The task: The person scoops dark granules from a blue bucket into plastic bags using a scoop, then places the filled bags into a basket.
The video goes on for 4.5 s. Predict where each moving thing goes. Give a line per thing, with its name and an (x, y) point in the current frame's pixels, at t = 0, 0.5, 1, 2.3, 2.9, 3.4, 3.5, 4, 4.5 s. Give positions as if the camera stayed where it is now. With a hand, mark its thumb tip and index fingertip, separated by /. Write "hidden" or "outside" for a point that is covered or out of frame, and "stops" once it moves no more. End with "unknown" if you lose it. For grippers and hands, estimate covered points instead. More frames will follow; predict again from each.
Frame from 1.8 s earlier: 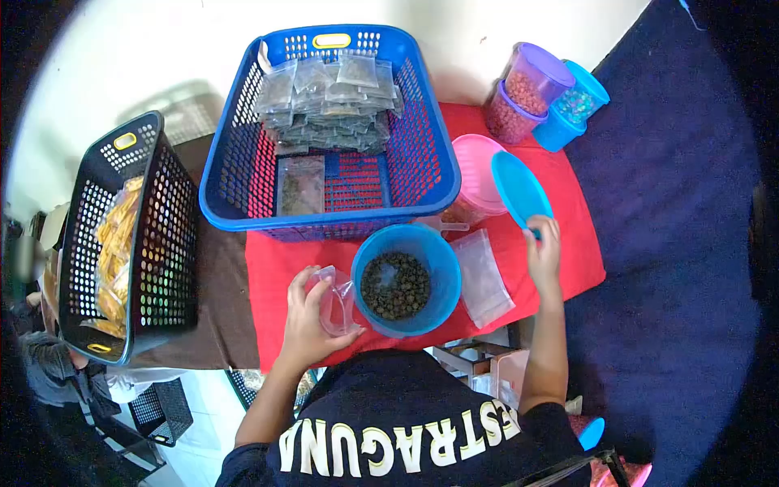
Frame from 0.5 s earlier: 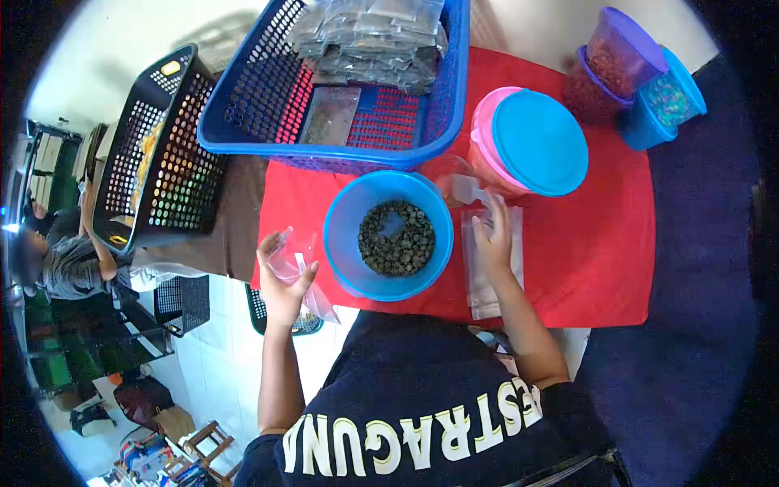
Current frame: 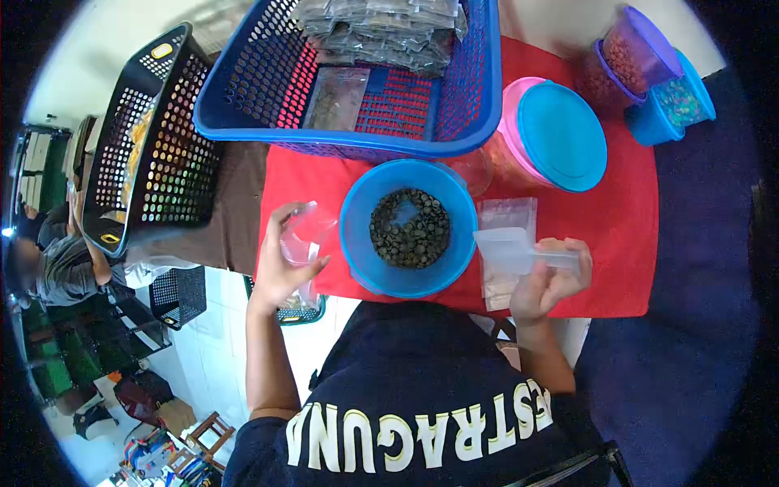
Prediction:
translucent plastic scoop: (516, 251) (386, 232) (368, 227) (269, 221) (349, 234) (373, 227) (373, 224) (316, 231) (257, 259)
clear plastic zip bag: (307, 241) (309, 226) (303, 227) (303, 233) (303, 221) (313, 223) (313, 225) (315, 235) (304, 266)
left hand: (326, 259)/(296, 206) (323, 253)/(310, 196) (316, 261)/(309, 200) (328, 270)/(293, 200) (326, 254)/(291, 191) (333, 258)/(304, 191) (334, 259)/(305, 196) (338, 271)/(309, 205) (322, 295)/(314, 229)
right hand: (541, 261)/(576, 245) (416, 233)/(417, 217) (408, 235)/(408, 229) (378, 247)/(383, 239) (385, 238)/(384, 231) (447, 218)/(448, 218) (459, 213)/(457, 214) (430, 222)/(429, 218) (328, 308)/(318, 295)

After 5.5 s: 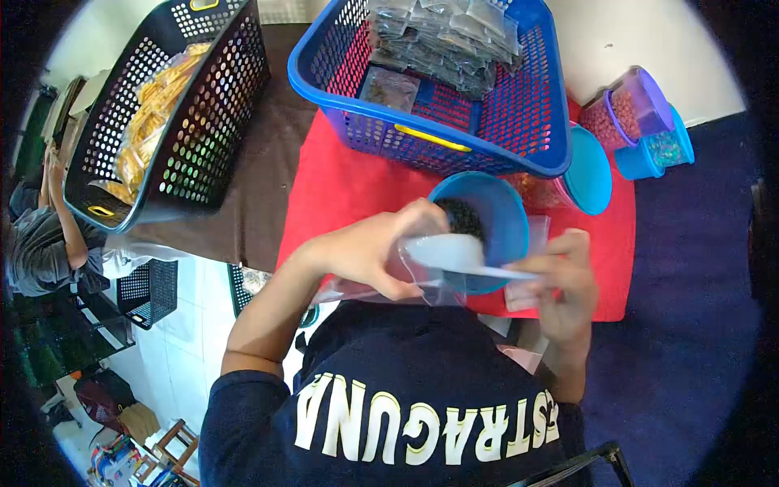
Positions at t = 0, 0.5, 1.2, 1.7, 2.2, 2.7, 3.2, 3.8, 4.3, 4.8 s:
translucent plastic scoop: (458, 257) (464, 257) (490, 248) (481, 256) (478, 258) (480, 262) (451, 246) (478, 240) (476, 238) (467, 245)
clear plastic zip bag: (408, 278) (383, 235) (388, 252) (415, 259) (414, 262) (414, 263) (394, 235) (404, 232) (410, 241) (412, 249)
left hand: (418, 295)/(444, 229) (392, 255)/(379, 206) (404, 285)/(395, 223) (426, 289)/(432, 236) (424, 292)/(431, 238) (422, 291)/(430, 238) (408, 259)/(399, 207) (415, 256)/(408, 204) (418, 267)/(420, 215) (422, 272)/(429, 227)
right hand: (521, 279)/(526, 276) (480, 244)/(482, 239) (537, 231)/(537, 232) (546, 243)/(547, 243) (544, 243)/(546, 246) (547, 270)/(551, 265) (460, 244)/(463, 236) (529, 224)/(527, 225) (539, 219)/(537, 220) (517, 246)/(520, 240)

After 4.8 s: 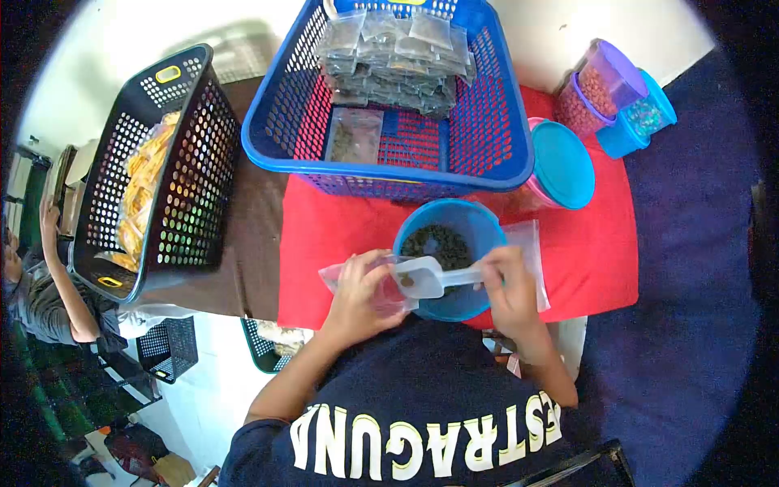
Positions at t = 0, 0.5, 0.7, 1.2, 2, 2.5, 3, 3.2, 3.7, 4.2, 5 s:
translucent plastic scoop: (430, 278) (429, 258) (426, 264) (440, 262) (448, 271) (420, 269) (446, 267) (459, 263) (449, 269) (450, 274) (446, 255)
clear plastic zip bag: (383, 287) (359, 273) (360, 273) (366, 274) (375, 278) (372, 279) (373, 276) (374, 276) (383, 286) (386, 287) (364, 271)
left hand: (400, 307)/(393, 265) (380, 288)/(352, 249) (379, 291)/(351, 250) (385, 293)/(360, 252) (393, 298)/(373, 256) (390, 300)/(368, 258) (393, 296)/(372, 252) (393, 297)/(372, 252) (400, 305)/(389, 261) (403, 310)/(397, 267) (381, 287)/(340, 245)
right hand: (481, 268)/(483, 262) (451, 257)/(455, 252) (456, 259)/(458, 257) (458, 263)/(462, 257) (497, 259)/(498, 257) (434, 275)/(438, 268) (494, 256)/(493, 257) (512, 250)/(510, 251) (509, 250)/(506, 251) (508, 249)/(507, 250) (499, 284)/(503, 277)

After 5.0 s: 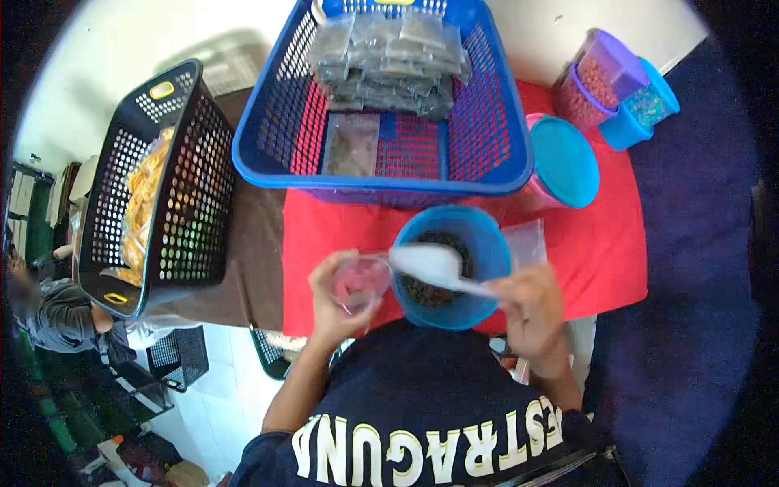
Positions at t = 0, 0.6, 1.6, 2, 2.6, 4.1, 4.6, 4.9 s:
translucent plastic scoop: (438, 269) (426, 291) (423, 297) (453, 263) (435, 286) (448, 268) (419, 282) (431, 279)
clear plastic zip bag: (360, 284) (313, 279) (378, 300) (359, 288) (363, 290) (362, 291) (369, 290) (370, 289)
left hand: (378, 299)/(334, 258) (303, 285)/(262, 238) (393, 320)/(388, 278) (375, 302)/(352, 263) (380, 307)/(358, 266) (376, 309)/(356, 267) (384, 311)/(367, 265) (385, 310)/(368, 264)
right hand: (495, 297)/(498, 291) (453, 283)/(453, 281) (476, 292)/(475, 292) (476, 269)/(475, 263) (481, 274)/(471, 280) (459, 269)/(459, 266) (446, 261)/(443, 264) (471, 244)/(465, 250)

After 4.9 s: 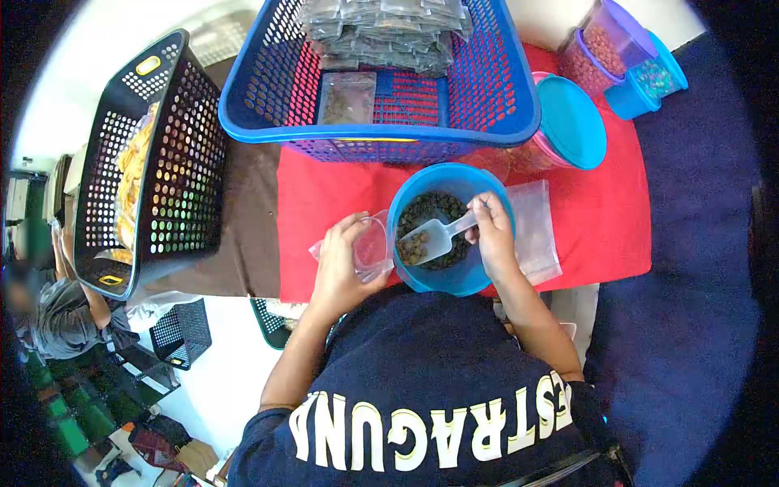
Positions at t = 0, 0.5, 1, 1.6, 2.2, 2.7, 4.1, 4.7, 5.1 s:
translucent plastic scoop: (433, 237) (458, 219) (434, 234) (438, 238) (437, 249) (438, 250) (469, 238) (433, 251) (434, 237)
clear plastic zip bag: (369, 247) (367, 246) (367, 254) (375, 257) (374, 252) hidden (305, 229) (364, 238) (367, 240)
left hand: (385, 270)/(366, 220) (383, 267)/(368, 222) (395, 273)/(380, 220) (401, 280)/(387, 227) (398, 280)/(392, 226) unknown
right hand: (476, 200)/(469, 206) (522, 194)/(514, 197) (501, 220)/(495, 222) (508, 227)/(498, 226) (506, 236)/(499, 233) (505, 235)/(497, 233) (507, 243)/(508, 239) (442, 254)/(440, 248) (474, 222)/(473, 225)

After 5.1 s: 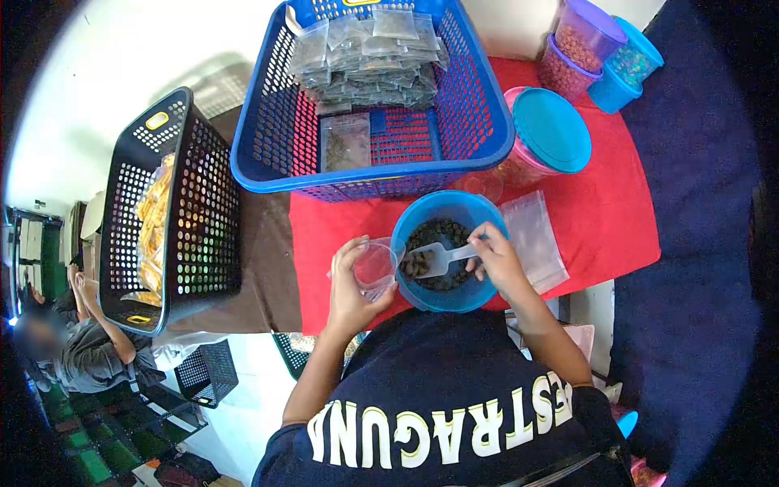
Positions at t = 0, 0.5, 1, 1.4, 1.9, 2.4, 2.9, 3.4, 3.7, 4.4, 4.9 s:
round blue lid: (551, 129) (551, 129) (551, 129) (551, 129) (551, 129) (551, 129) (551, 129) (551, 129) (551, 129) (560, 139) (499, 240)
translucent plastic scoop: (435, 259) (523, 244) (412, 271) (388, 292) (525, 235) (407, 277) (532, 285) (588, 246) (541, 209) (498, 201) hidden
clear plastic zip bag: (372, 268) (391, 270) (389, 271) (366, 324) (350, 273) (345, 290) (308, 279) (364, 274) (358, 274) (352, 292) (347, 283)
left hand: (392, 284)/(364, 245) (404, 289)/(392, 244) (411, 296)/(386, 228) (332, 306)/(371, 224) (341, 278)/(308, 219) (281, 267)/(291, 224) (290, 292)/(212, 263) (379, 284)/(342, 282) (377, 285)/(329, 274) (375, 301)/(325, 289) (372, 289)/(323, 279)
right hand: (469, 241)/(469, 244) (530, 224)/(524, 225) (417, 294)/(409, 285) (448, 318)/(438, 309) (551, 259)/(547, 243) (434, 307)/(431, 291) (503, 291)/(503, 281) (577, 259)/(569, 258) (533, 224)/(532, 222) (586, 163)/(584, 167) (546, 245)/(540, 235)

